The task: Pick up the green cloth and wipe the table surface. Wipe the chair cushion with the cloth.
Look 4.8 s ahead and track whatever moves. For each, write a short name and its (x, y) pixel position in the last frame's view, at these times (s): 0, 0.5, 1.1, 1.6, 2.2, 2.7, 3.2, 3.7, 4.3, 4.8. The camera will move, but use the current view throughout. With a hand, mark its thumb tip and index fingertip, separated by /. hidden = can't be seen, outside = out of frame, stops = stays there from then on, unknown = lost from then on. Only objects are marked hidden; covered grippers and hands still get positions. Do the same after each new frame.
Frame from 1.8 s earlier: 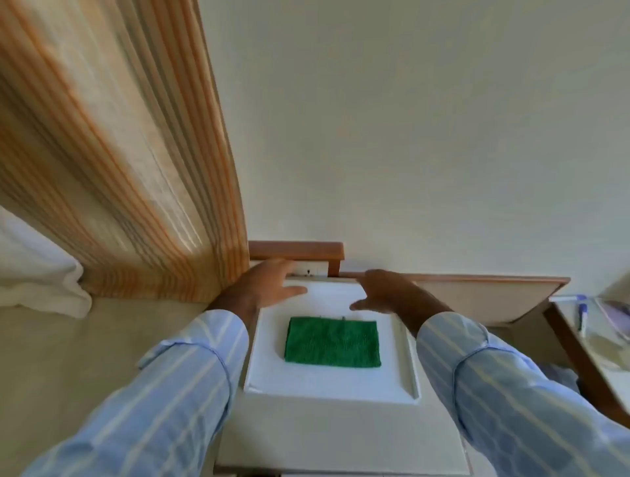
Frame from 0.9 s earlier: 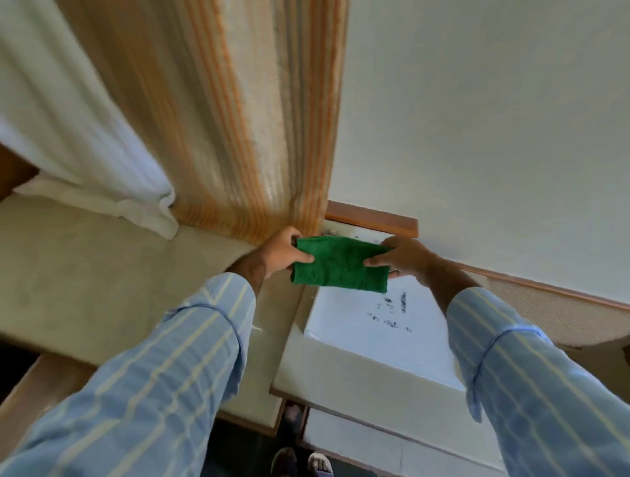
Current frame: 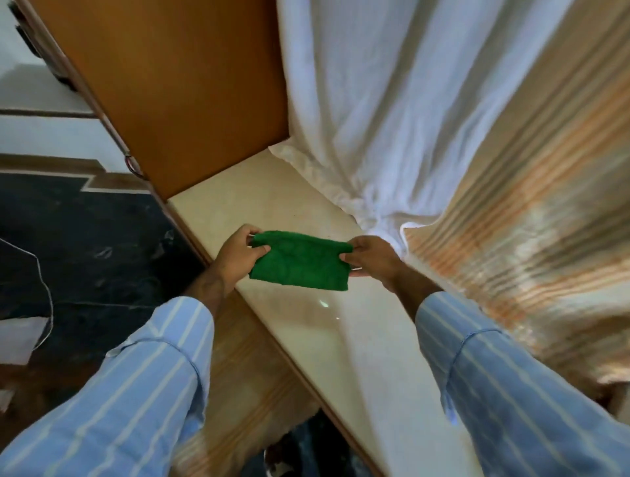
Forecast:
folded green cloth: (301, 261) (277, 260) (299, 218) (274, 220) (298, 235) (300, 234) (308, 243) (294, 250) (278, 243) (224, 268)
left hand: (267, 249)/(263, 239) (261, 239)/(253, 231) (312, 229)/(296, 213) (290, 230)/(268, 215) (310, 251)/(294, 231) (311, 248)/(295, 227) (313, 261)/(308, 237) (304, 265)/(290, 242) (262, 235)/(247, 230) (203, 268)/(203, 267)
right hand: (344, 260)/(345, 254) (319, 260)/(328, 266) (348, 261)/(354, 243) (349, 261)/(355, 243) (350, 260)/(356, 242) (350, 259)/(356, 242) (351, 258)/(356, 241) (350, 259)/(355, 241) (297, 259)/(310, 260) (253, 269)/(263, 256)

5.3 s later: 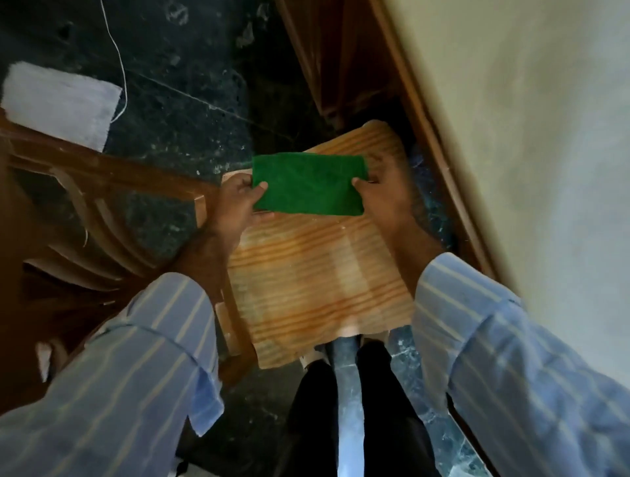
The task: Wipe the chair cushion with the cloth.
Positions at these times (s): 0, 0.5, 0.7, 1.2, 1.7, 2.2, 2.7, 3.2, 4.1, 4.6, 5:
folded green cloth: (309, 184) (321, 188) (319, 187) (318, 184) (302, 305) (279, 190) (353, 303) (245, 178) (285, 297) (312, 250) (311, 249)
left hand: (263, 183)/(264, 184) (307, 197)/(294, 168) (323, 215)/(322, 183) (322, 197)/(330, 172) (306, 327)/(312, 296) (271, 211)/(268, 185) (355, 334)/(366, 306) (246, 185)/(246, 173) (294, 309)/(293, 285) (333, 275)/(328, 245) (295, 256)/(276, 258)
right hand: (353, 183)/(370, 155) (366, 185)/(376, 175) (370, 195)/(377, 173) (369, 197)/(370, 174) (368, 199)/(368, 176) (368, 199)/(368, 175) (368, 198)/(369, 175) (369, 197)/(370, 175) (369, 198)/(369, 175) (358, 219)/(360, 222) (326, 243)/(341, 237)

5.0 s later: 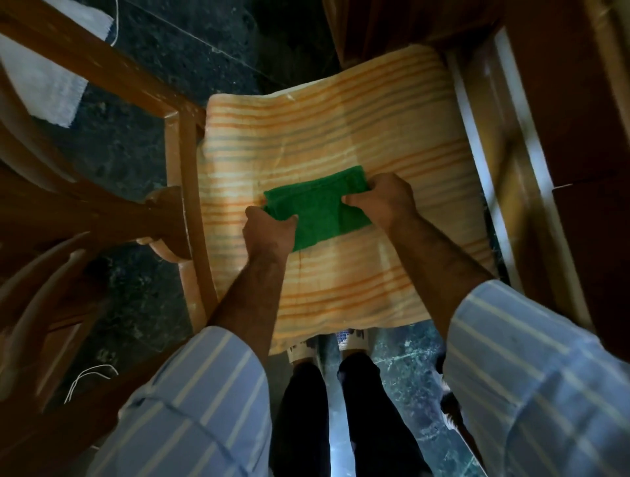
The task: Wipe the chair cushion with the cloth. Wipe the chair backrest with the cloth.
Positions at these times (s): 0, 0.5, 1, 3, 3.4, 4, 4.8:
folded green cloth: (318, 207) (296, 149) outside hidden hidden outside hidden
left hand: (295, 214)/(270, 215) (252, 151)/(227, 135) unknown
right hand: (339, 199)/(358, 197) (340, 136)/(355, 124) outside/(6, 68) unknown

